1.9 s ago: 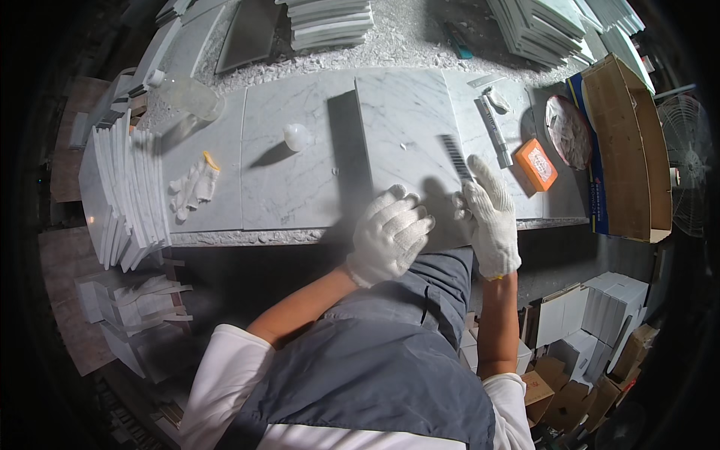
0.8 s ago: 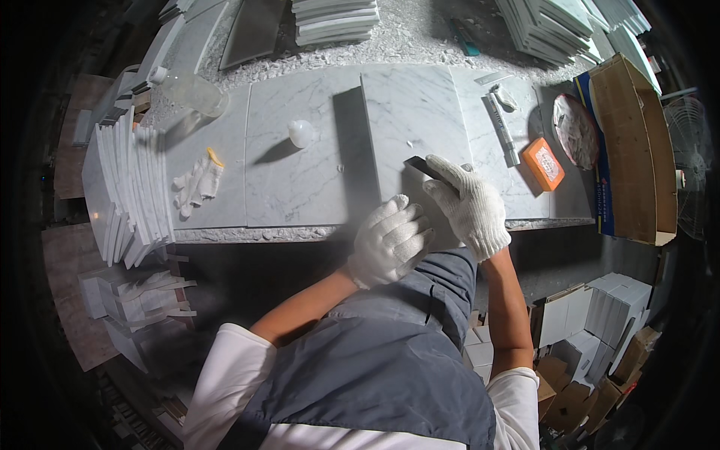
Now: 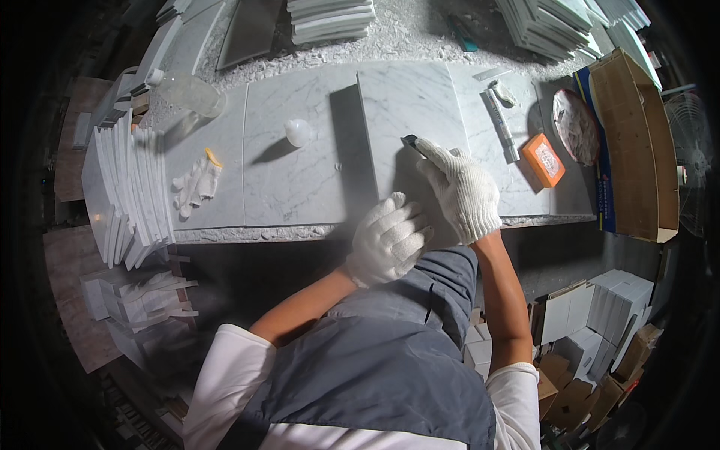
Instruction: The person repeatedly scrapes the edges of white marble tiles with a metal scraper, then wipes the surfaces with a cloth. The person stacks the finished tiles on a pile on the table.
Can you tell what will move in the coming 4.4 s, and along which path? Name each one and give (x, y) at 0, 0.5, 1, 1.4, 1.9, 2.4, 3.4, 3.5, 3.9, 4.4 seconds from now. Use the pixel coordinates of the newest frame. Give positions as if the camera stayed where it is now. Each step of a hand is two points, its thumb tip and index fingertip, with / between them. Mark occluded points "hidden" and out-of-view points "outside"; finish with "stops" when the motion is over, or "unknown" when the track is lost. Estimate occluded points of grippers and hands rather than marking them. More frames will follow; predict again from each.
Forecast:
flat metal scraper blade: (413, 143) (414, 139) (427, 169) (404, 188) stops
small translucent squeeze bottle: (298, 132) (298, 132) (298, 132) (299, 130) (375, 139) (380, 139) stops
left hand: (421, 243)/(428, 233) (416, 239)/(421, 230) (305, 155)/(270, 141) (309, 133)/(289, 121) (343, 150)/(358, 123) (339, 149)/(362, 124) (342, 138)/(368, 126) stops
right hand: (423, 166)/(421, 144) (422, 167)/(421, 144) (431, 201)/(429, 168) (412, 223)/(412, 193) (410, 227)/(410, 197) (405, 221)/(408, 199) stops

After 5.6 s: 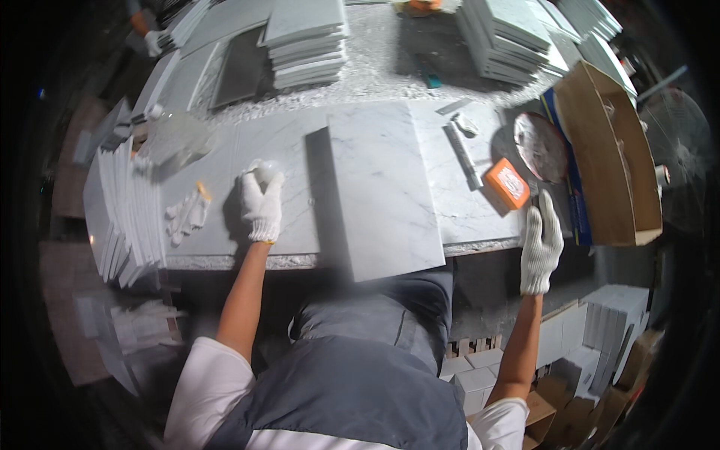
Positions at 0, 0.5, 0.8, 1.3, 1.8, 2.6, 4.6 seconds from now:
flat metal scraper blade: (536, 196) (528, 157) (528, 157) (534, 159) (402, 180) (510, 170) (401, 170)
left hand: (277, 177)/(259, 168) (284, 220)/(251, 200) (287, 220)/(261, 201) (287, 219)/(264, 202) (291, 218)/(269, 203) (380, 200)/(368, 159) (380, 200)/(363, 162)
right hand: (533, 210)/(543, 193) (533, 168)/(532, 156) (532, 167)/(535, 156) (538, 170)/(538, 160) (409, 195)/(413, 172) (510, 188)/(520, 169) (405, 193)/(410, 169)

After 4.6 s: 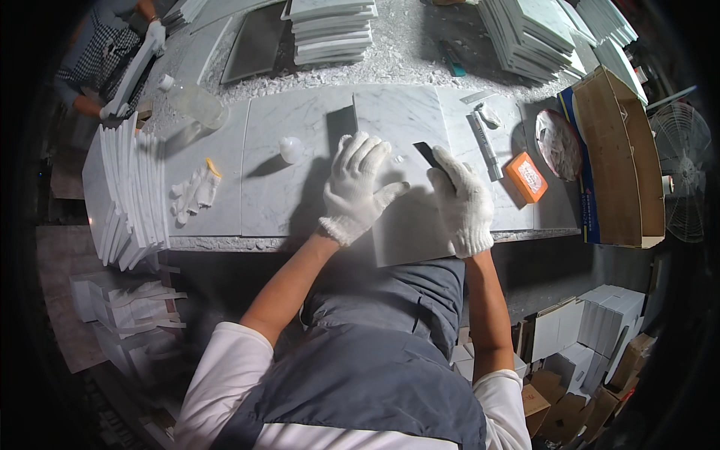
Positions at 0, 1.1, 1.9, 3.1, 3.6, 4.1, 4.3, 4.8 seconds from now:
flat metal scraper blade: (428, 155) (524, 203) (420, 169) (420, 161) (431, 183) (487, 235) (491, 216) (407, 148)
left hand: (402, 184)/(388, 145) (417, 240)/(422, 188) (382, 210)/(375, 180) (381, 210)/(373, 181) (369, 207)/(362, 177) (396, 148)/(385, 104) (442, 300)/(456, 267) (422, 328)/(429, 304)
right hand: (431, 178)/(436, 155) (508, 219)/(499, 206) (415, 194)/(425, 169) (416, 184)/(420, 157) (436, 210)/(439, 185) (483, 258)/(493, 233) (485, 243)/(494, 220) (427, 173)/(423, 153)

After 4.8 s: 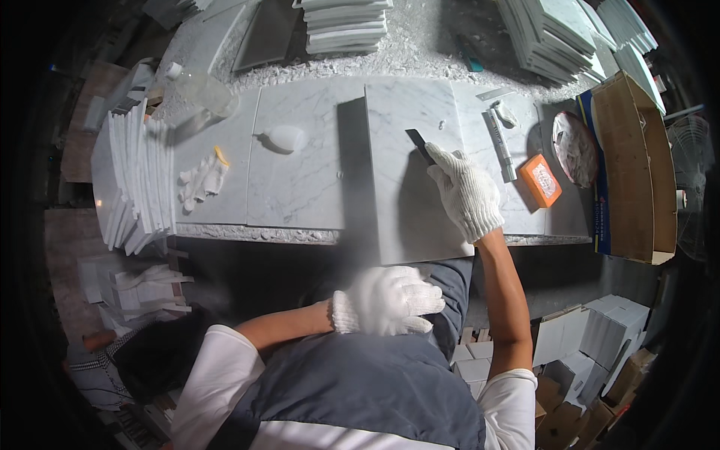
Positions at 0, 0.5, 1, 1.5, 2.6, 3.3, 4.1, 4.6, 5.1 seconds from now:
flat metal scraper blade: (419, 143) (412, 141) (486, 231) (520, 233) (453, 196) (422, 224) (407, 56) (398, 57) (398, 56)
white marble tile: (416, 162) (416, 162) (416, 162) (416, 162) (415, 163) (403, 164) (263, 29) (269, 20) (273, 13)
left hand: (423, 329)/(432, 305) (422, 330)/(426, 318) (375, 186)/(379, 155) (443, 295)/(467, 254) (374, 220)/(356, 188) (371, 194)/(361, 194) (226, 44)/(230, 48) (234, 25)/(237, 30) (238, 16)/(245, 26)
right hand: (439, 170)/(435, 149) (439, 161)/(425, 142) (491, 256)/(487, 238) (521, 249)/(518, 243) (466, 221)/(471, 209) (437, 239)/(441, 231) (407, 78)/(411, 73) (403, 74)/(409, 71) (403, 73)/(408, 70)

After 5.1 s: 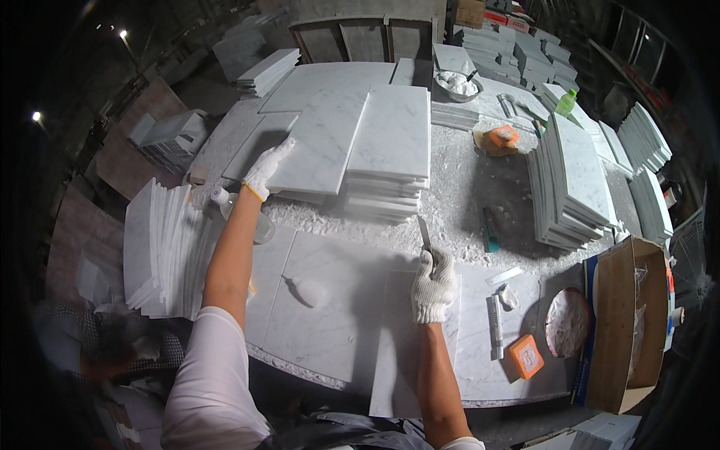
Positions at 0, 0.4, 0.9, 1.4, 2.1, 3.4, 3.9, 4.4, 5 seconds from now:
flat metal scraper blade: (424, 234) (424, 233) (424, 234) (423, 234) (434, 227) (438, 221) (530, 374) (509, 403) (499, 408)
white marble tile: (322, 141) (322, 132) (327, 124) (325, 123) (329, 102) (390, 128) stops
left hand: (289, 140)/(295, 147) (294, 133)/(300, 141) (300, 128)/(305, 135) (300, 119)/(305, 127) (311, 86)/(305, 98) (414, 272)/(418, 244) (433, 310)/(441, 279) outside/(434, 443) (354, 373)/(357, 360)
right hand: (425, 253)/(430, 249) (426, 252)/(430, 247) (425, 253)/(431, 250) (424, 253)/(429, 248) (433, 247)/(437, 243) (439, 241)/(443, 238) (511, 388)/(511, 377) (488, 422)/(497, 404) (483, 417)/(480, 409)

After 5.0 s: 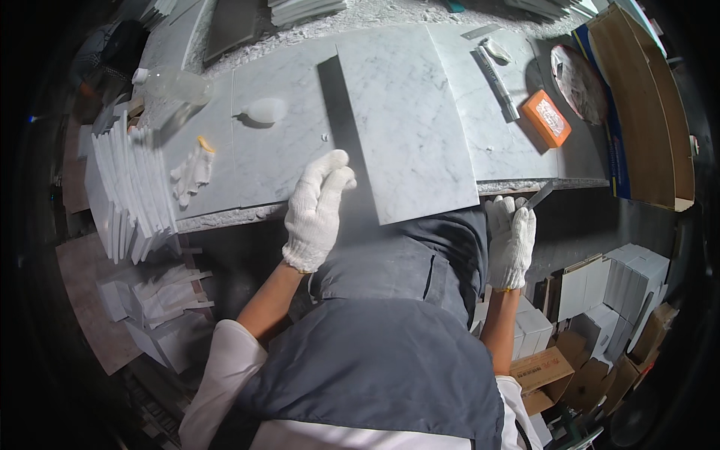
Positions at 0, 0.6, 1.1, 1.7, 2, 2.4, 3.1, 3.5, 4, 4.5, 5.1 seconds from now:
flat metal scraper blade: (539, 196) (477, 161) (429, 191) (448, 187) (450, 138) (412, 106) (413, 107) (416, 107) (417, 111) (427, 121) (428, 120)
white marble tile: (405, 118) (404, 116) (386, 122) (361, 122) (277, 78) (219, 11) (222, 12) (220, 7) outside outside outside
left hand: (342, 178)/(342, 162) (372, 180)/(358, 170) (362, 167)/(347, 162) (324, 157)/(325, 159) (232, 122)/(244, 128) (183, 41)/(195, 43) (190, 36)/(201, 39) (188, 31)/(198, 37) (194, 8)/(203, 17) outside/(211, 5) outside/(214, 5)
right hand: (523, 210)/(516, 203) (477, 186)/(479, 176) (442, 205)/(444, 196) (446, 207)/(450, 191) (448, 163)/(448, 150) (426, 129)/(427, 113) (428, 131)/(424, 115) (429, 133)/(423, 118) (429, 133)/(423, 116) (433, 139)/(432, 122) (433, 139)/(433, 122)

